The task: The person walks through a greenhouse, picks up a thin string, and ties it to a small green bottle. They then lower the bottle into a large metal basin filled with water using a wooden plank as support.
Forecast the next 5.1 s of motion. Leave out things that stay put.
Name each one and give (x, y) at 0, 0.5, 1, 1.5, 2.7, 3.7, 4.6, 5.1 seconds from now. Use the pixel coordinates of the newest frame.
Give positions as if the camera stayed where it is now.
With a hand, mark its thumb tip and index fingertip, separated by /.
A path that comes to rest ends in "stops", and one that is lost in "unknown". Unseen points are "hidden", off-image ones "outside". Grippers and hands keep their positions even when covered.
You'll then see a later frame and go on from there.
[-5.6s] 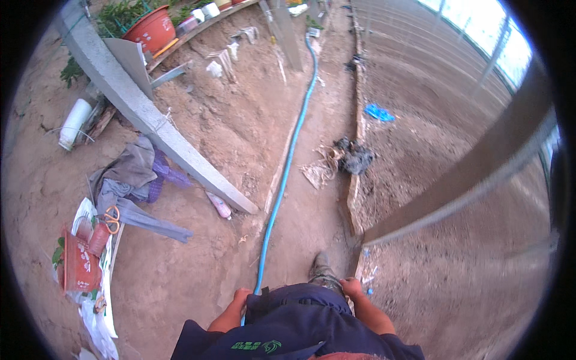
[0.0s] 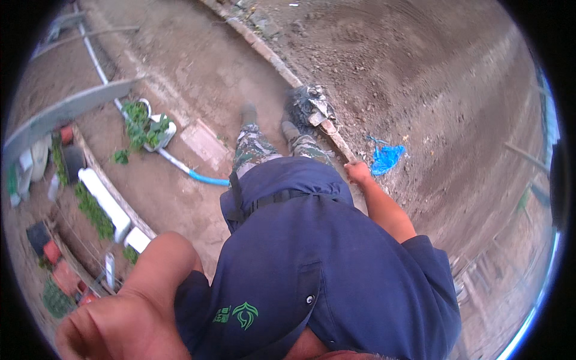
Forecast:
right hand: (345, 165)/(346, 170) (309, 164)/(313, 164) (295, 193)/(295, 193) (296, 214)/(295, 213) (294, 236)/(290, 232) (272, 203)/(269, 198) (283, 150)/(281, 145) (260, 134)/(260, 129)

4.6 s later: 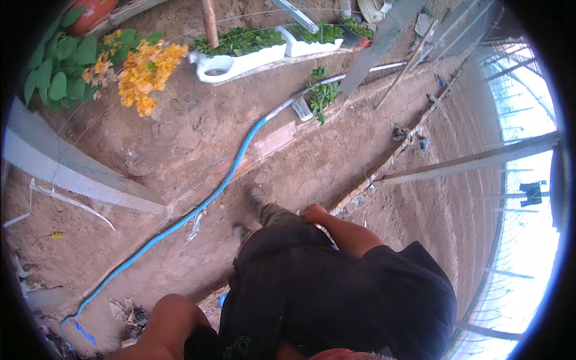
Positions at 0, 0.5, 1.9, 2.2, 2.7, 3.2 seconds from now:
left hand: outside/(142, 354) (324, 140)/(322, 117) (403, 86)/(403, 84) (415, 89)/(414, 86) (421, 90)/(420, 88) (422, 78)/(421, 77)
right hand: (307, 218)/(308, 216) (319, 202)/(319, 202) (380, 153)/(378, 156) (395, 145)/(393, 148) (398, 154)/(396, 158) (411, 135)/(409, 139)

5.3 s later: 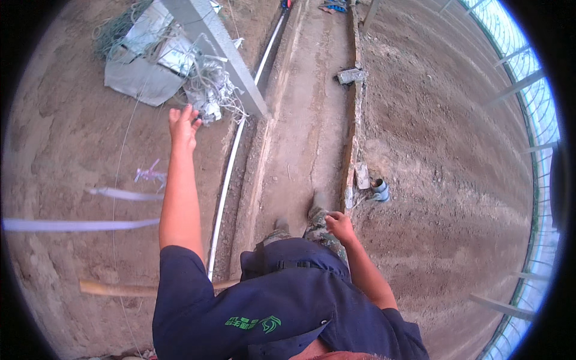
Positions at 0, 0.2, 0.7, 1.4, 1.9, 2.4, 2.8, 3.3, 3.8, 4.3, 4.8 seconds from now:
thin pale green string: hidden hidden (238, 130) (223, 147) (221, 145) (211, 131) (205, 104) (177, 64) (157, 44) (189, 33) (235, 23)
left hand: (191, 111)/(179, 111) (184, 98)/(179, 97) (241, 141)/(243, 137) (233, 233)/(235, 230) (245, 229)/(248, 227) (241, 204)/(237, 203) (231, 189)/(224, 186) (217, 178)/(211, 175) (188, 104)/(178, 99) (162, 37)/(168, 33) (155, 44)/(157, 42)
right hand: (326, 220)/(326, 220) (312, 182)/(314, 180) (251, 119)/(251, 135) (201, 75)/(196, 84) (215, 74)/(209, 81) (238, 69)/(239, 71) (210, 52)/(211, 50) (149, 32)/(154, 31) (137, 25)/(140, 30) (217, 22)/(222, 27) (312, 2)/(314, 6)

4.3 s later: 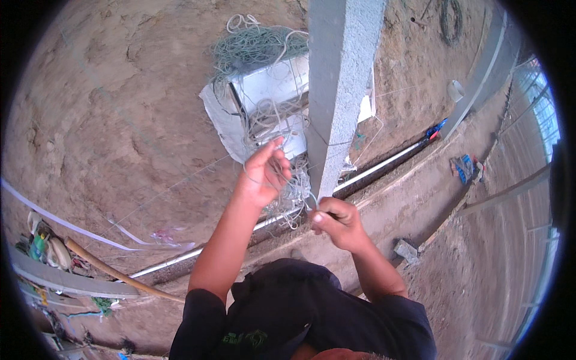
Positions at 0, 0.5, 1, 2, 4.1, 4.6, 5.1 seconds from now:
thin pale green string: (290, 180) (351, 191) (344, 196) (271, 214) (215, 207) (204, 222) (162, 315)
left hand: (268, 142)/(280, 139) (260, 134)/(266, 130) (238, 130)/(246, 135) (133, 140)/(138, 137) unknown
right hand: (319, 212)/(319, 219) (436, 219)/(433, 226) (452, 242)/(449, 243) (450, 276)/(447, 274) (366, 193)/(371, 197) (365, 42)/(346, 45) (248, 10)/(251, 1)

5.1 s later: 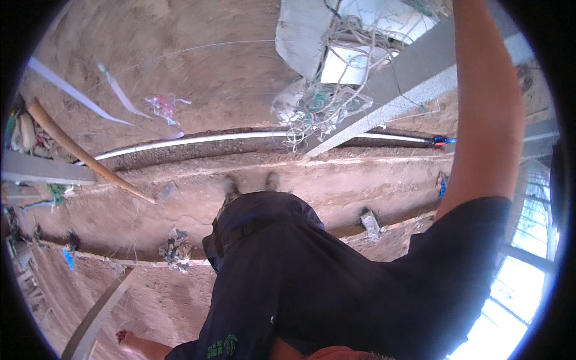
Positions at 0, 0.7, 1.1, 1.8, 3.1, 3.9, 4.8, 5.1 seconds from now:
thin pale green string: (135, 229) (169, 249) (179, 254) (127, 294) (53, 266) (34, 255) (24, 240) hidden
left hand: (108, 334)/(110, 329) (154, 248)/(157, 247) (177, 260)/(180, 256) (138, 299)/(140, 297) (56, 270)/(57, 268) (37, 259)/(37, 258) (24, 241)/(25, 241) (23, 240)/(23, 239)
right hand: outside (296, 147)/(291, 137) (188, 263)/(163, 244) (116, 291)/(124, 291) (49, 263)/(51, 263) (31, 252)/(32, 252) (23, 241)/(24, 240) (21, 240)/(22, 240)

